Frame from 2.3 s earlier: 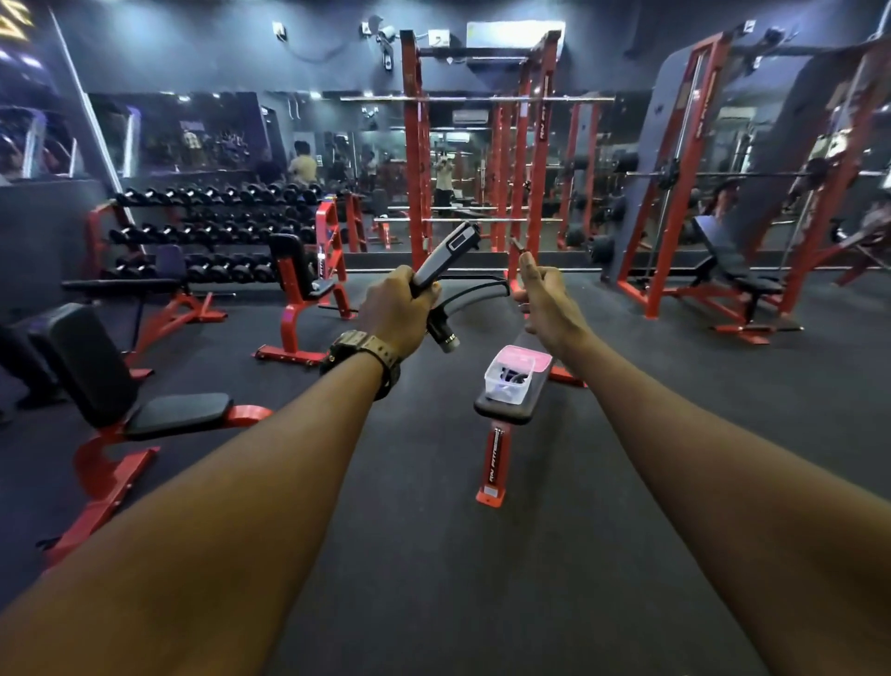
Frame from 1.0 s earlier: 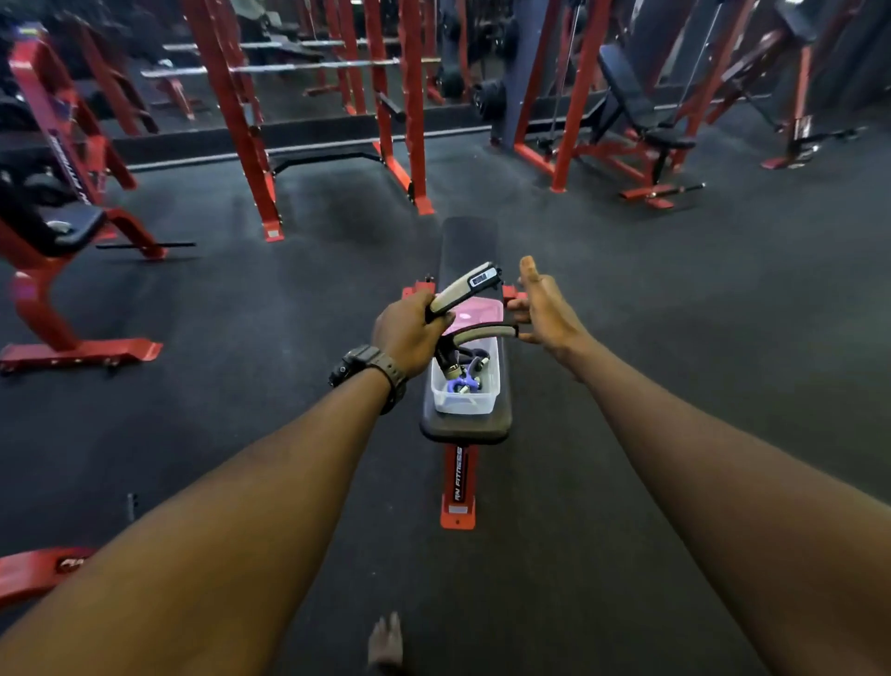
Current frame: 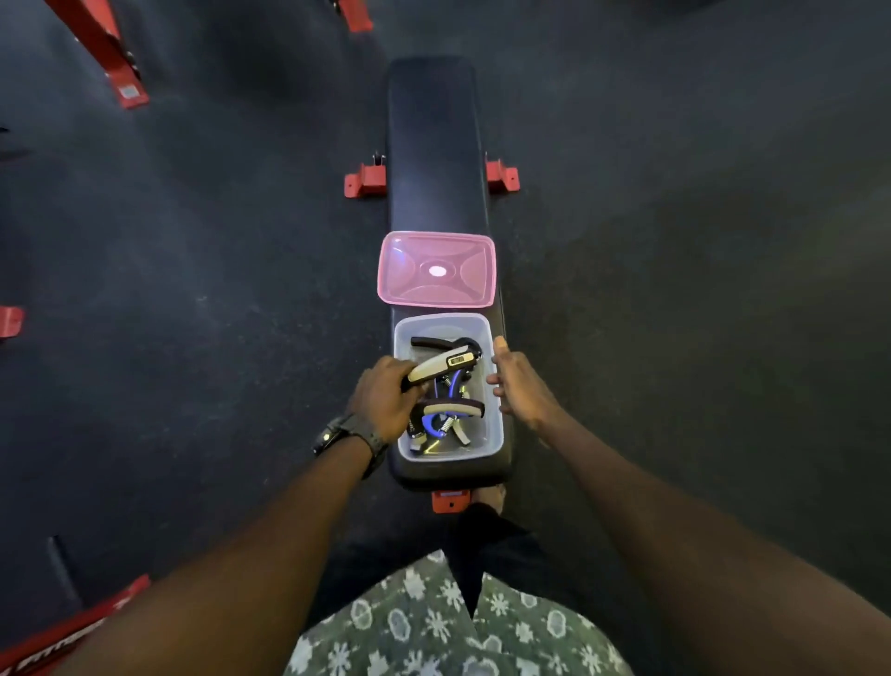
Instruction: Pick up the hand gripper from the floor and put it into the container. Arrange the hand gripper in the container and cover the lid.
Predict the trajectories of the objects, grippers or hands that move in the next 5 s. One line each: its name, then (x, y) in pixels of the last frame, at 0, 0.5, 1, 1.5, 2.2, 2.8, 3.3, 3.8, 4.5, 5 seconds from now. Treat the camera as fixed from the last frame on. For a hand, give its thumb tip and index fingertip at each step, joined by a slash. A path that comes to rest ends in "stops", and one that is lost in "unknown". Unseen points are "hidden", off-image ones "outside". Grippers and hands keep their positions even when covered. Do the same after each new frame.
grey and black hand gripper with counter: (432, 390) (438, 344) (444, 275) (442, 267) stops
blue hand gripper: (440, 418) (440, 418) (440, 418) (440, 418) (446, 403) (444, 319) (440, 271) stops
grey and black hand gripper: (448, 435) (448, 435) (448, 435) (448, 435) (448, 435) (448, 435) (448, 435) (448, 435) (442, 404) (445, 403)
left hand: (423, 381)/(422, 381) (426, 318)/(429, 315) (440, 259)/(437, 259) (436, 242)/(435, 243) (427, 393)/(434, 399) (417, 277)/(437, 308) (426, 231)/(438, 262) (422, 236)/(438, 262) (429, 371)/(429, 368) (421, 376)/(428, 365)
right hand: (494, 332)/(484, 368) (470, 287)/(462, 323) (480, 241)/(476, 266) (479, 242)/(471, 267) (465, 385)/(461, 388) (461, 297)/(456, 304) (456, 254)/(456, 262) (463, 255)/(456, 265) (446, 421)/(463, 410) (465, 416)/(466, 403)

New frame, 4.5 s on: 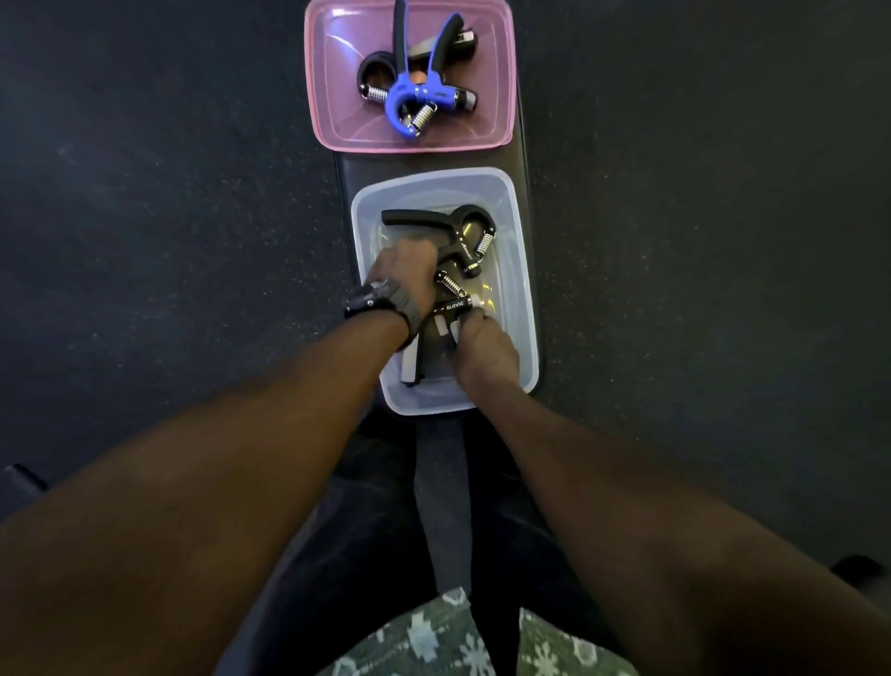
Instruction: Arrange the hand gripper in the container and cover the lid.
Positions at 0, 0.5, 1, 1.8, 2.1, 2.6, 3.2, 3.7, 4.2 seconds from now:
blue hand gripper: (420, 86) (420, 86) (420, 86) (420, 86) (420, 86) (419, 80) (425, 69) (450, 141) (466, 241)
left hand: (419, 275)/(419, 268) (407, 282)/(416, 261) (421, 275)/(431, 257) (428, 163)/(444, 196) (368, 177)/(410, 218) (384, 63)/(386, 87) (409, 112)/(419, 86) (397, 145)/(430, 116) (457, 207)/(472, 215)
right hand: (451, 342)/(473, 322) (478, 335)/(477, 314) (480, 332)/(479, 311) (457, 194)/(455, 241) (501, 184)/(471, 224) (461, 55)/(456, 69) (457, 75)/(460, 65) (512, 86)/(543, 63) (471, 250)/(484, 242)

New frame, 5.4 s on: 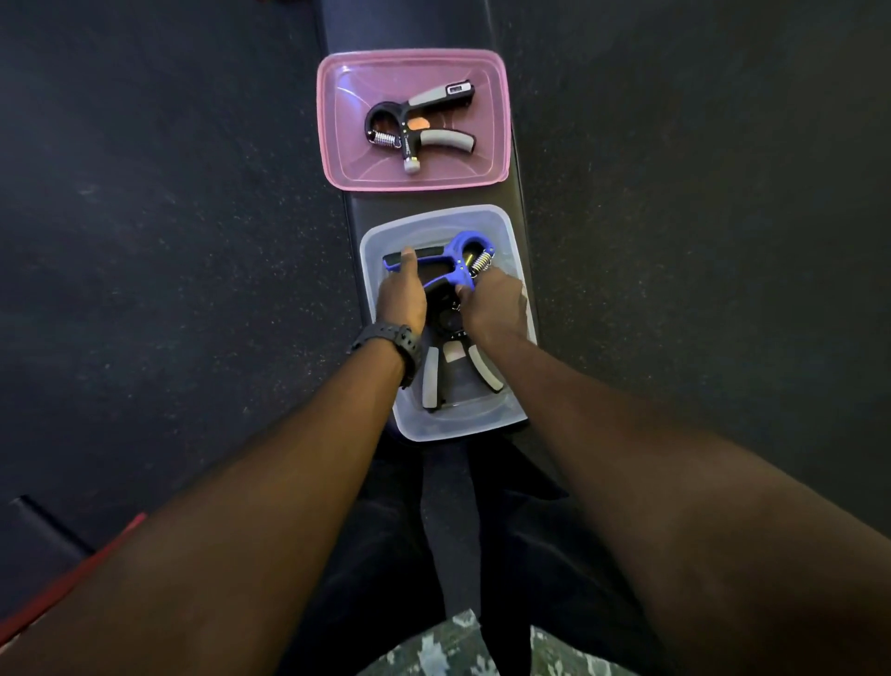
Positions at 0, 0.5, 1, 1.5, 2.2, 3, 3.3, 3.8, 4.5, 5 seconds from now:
grey and black hand gripper with counter: (416, 125) (416, 125) (432, 116) (437, 115) (448, 147) (459, 377) (457, 350) (458, 348) stops
left hand: (405, 247)/(431, 278) (383, 32)/(425, 90) (422, 76)/(429, 84) (448, 112)/(444, 72) (436, 143)/(465, 88) (451, 403)/(452, 386) (433, 382)/(449, 357) (426, 370)/(437, 355) (359, 79)/(349, 101) (350, 78)/(353, 87)
right hand: (465, 284)/(484, 285) (461, 32)/(447, 86) (450, 118)/(464, 122) (450, 134)/(460, 130) (488, 149)/(486, 159) (464, 411)/(485, 387) (468, 376)/(483, 349) (484, 372)/(487, 348) (485, 74)/(493, 107) (501, 103)/(497, 117)

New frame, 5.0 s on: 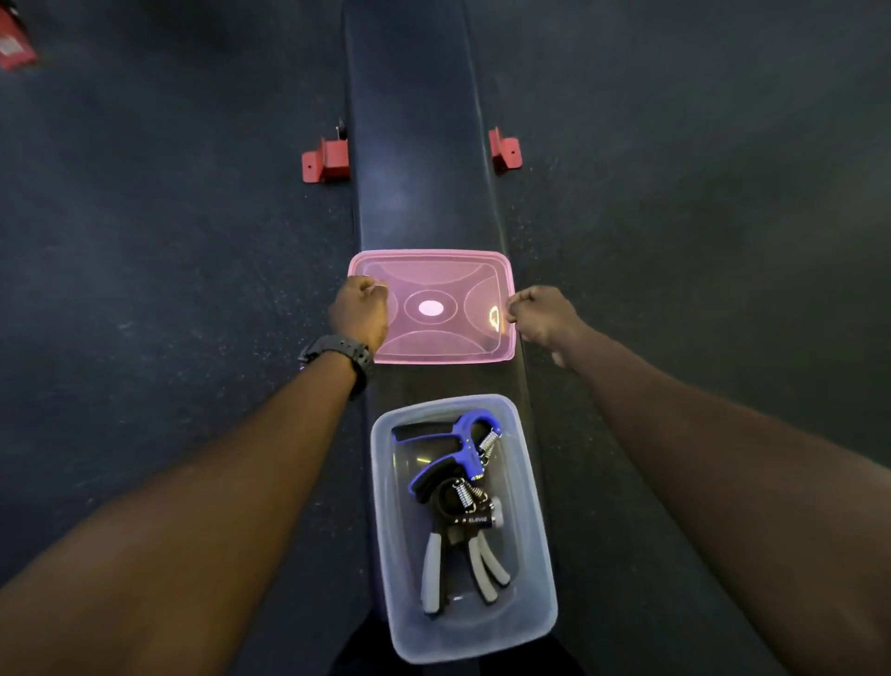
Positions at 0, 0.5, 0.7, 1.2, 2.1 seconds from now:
pink plastic lid: (432, 307) (428, 310) (428, 288) (426, 343) (456, 474)
left hand: (378, 285)/(380, 288) (374, 291)/(346, 294) (363, 249)/(346, 262) (388, 309)/(394, 306) (402, 490)/(374, 458)
right hand: (508, 306)/(505, 312) (497, 270)/(512, 270) (516, 223)/(512, 233) (429, 406)/(439, 367) (484, 483)/(517, 441)

